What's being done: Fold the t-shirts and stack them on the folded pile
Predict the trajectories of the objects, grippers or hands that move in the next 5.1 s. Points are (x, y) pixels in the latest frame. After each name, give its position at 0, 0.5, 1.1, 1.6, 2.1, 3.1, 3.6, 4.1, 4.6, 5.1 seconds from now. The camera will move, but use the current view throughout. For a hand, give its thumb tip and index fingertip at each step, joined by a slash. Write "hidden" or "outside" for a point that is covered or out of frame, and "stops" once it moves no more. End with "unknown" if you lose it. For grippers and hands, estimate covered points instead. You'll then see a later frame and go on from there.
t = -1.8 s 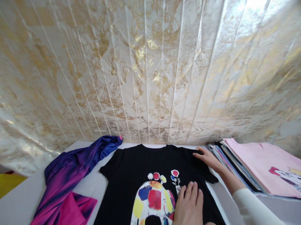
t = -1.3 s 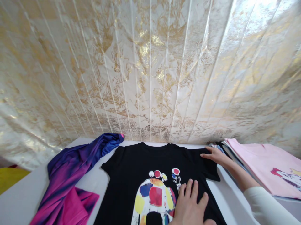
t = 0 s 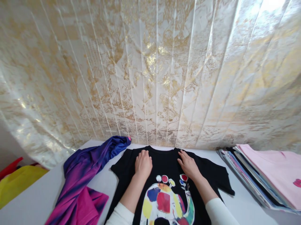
black t-shirt with elephant print: (163, 203) (162, 205) (162, 203) (163, 204) (162, 203) (165, 213) outside outside outside outside
left hand: (150, 159)/(150, 153) (148, 160)/(149, 153) (142, 147)/(140, 144) (142, 149)/(143, 148) (143, 154)/(144, 151) (138, 194)/(140, 187) outside/(134, 215) outside outside outside
right hand: (180, 159)/(179, 153) (181, 160)/(184, 153) (181, 161)/(183, 153) (180, 161)/(183, 153) (181, 158)/(183, 154) (189, 200)/(185, 183) outside outside outside outside

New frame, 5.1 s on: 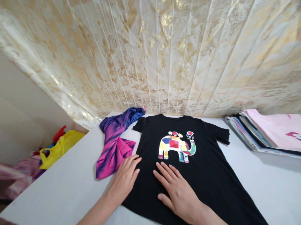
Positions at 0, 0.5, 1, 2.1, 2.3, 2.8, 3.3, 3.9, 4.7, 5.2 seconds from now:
left hand: (137, 169)/(141, 162) (121, 186)/(118, 193) (117, 201)/(127, 195) (138, 190)/(143, 179) (147, 193)/(150, 173) (145, 194)/(148, 171) (159, 193)/(164, 171) (160, 174)/(162, 156) (238, 209)/(242, 202) (223, 185)/(223, 172)
right hand: (160, 199)/(152, 175) (160, 194)/(154, 171) (139, 219)/(137, 204) (148, 201)/(143, 175) (162, 173)/(159, 157) (182, 167)/(179, 153) (206, 169)/(205, 153) (221, 166)/(215, 154) (209, 132)/(212, 132) (213, 138)/(212, 134)

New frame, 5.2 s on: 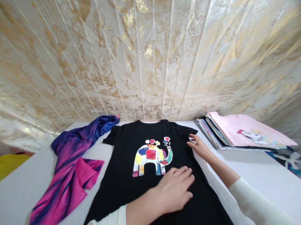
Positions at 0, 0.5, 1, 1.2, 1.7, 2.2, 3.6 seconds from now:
black t-shirt with elephant print: (152, 166) (154, 169) (152, 167) (152, 166) (150, 164) (151, 160) (152, 160)
left hand: (197, 197)/(197, 180) (178, 181)/(177, 162) (163, 165)/(160, 150) (161, 166)/(159, 151) (144, 146)/(142, 138) (143, 132)/(140, 126) (122, 132)/(118, 127)
right hand: (188, 142)/(187, 138) (193, 180)/(191, 162) (168, 174)/(166, 157) (178, 151)/(180, 141) (159, 139)/(161, 132) (152, 134)/(154, 128) (175, 134)/(178, 130)

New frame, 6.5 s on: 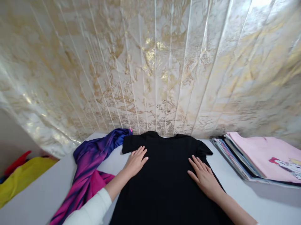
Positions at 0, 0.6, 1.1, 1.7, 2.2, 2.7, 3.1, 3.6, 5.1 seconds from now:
black t-shirt with elephant print: (167, 178) (171, 189) (171, 185) (171, 188) (173, 188) (174, 188) (173, 188) (168, 202) (164, 180)
left hand: (146, 158)/(148, 151) (143, 188)/(147, 173) (145, 191)/(147, 175) outside outside outside outside outside unknown
right hand: (188, 174)/(188, 161) (163, 215)/(155, 191) (153, 212)/(150, 188) outside (152, 222)/outside (152, 217)/(144, 216) (158, 218)/(150, 199) outside (131, 152)/(130, 152)

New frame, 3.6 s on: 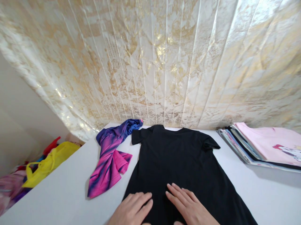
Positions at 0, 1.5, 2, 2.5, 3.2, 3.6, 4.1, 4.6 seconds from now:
black t-shirt with elephant print: (175, 172) (172, 160) (171, 154) (174, 163) (175, 170) stops
right hand: (174, 223)/(162, 196) (143, 138)/(142, 138) (160, 168)/(155, 155) (216, 163)/(210, 155) (233, 191)/(235, 196) (234, 196)/(233, 193) (234, 202)/(232, 194) (236, 202)/(235, 192)

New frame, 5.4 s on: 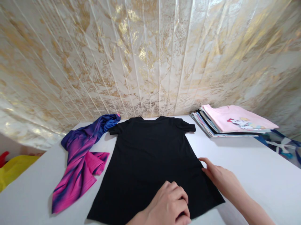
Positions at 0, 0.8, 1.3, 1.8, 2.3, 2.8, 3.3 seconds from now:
left hand: (189, 219)/(185, 217) (194, 207)/(201, 198) (195, 201)/(199, 194) unknown
right hand: (205, 168)/(200, 162) (211, 182)/(208, 176) (175, 156)/(167, 147) (160, 148)/(157, 137) (163, 164)/(161, 150) (137, 194)/(127, 183) (122, 194)/(113, 189)

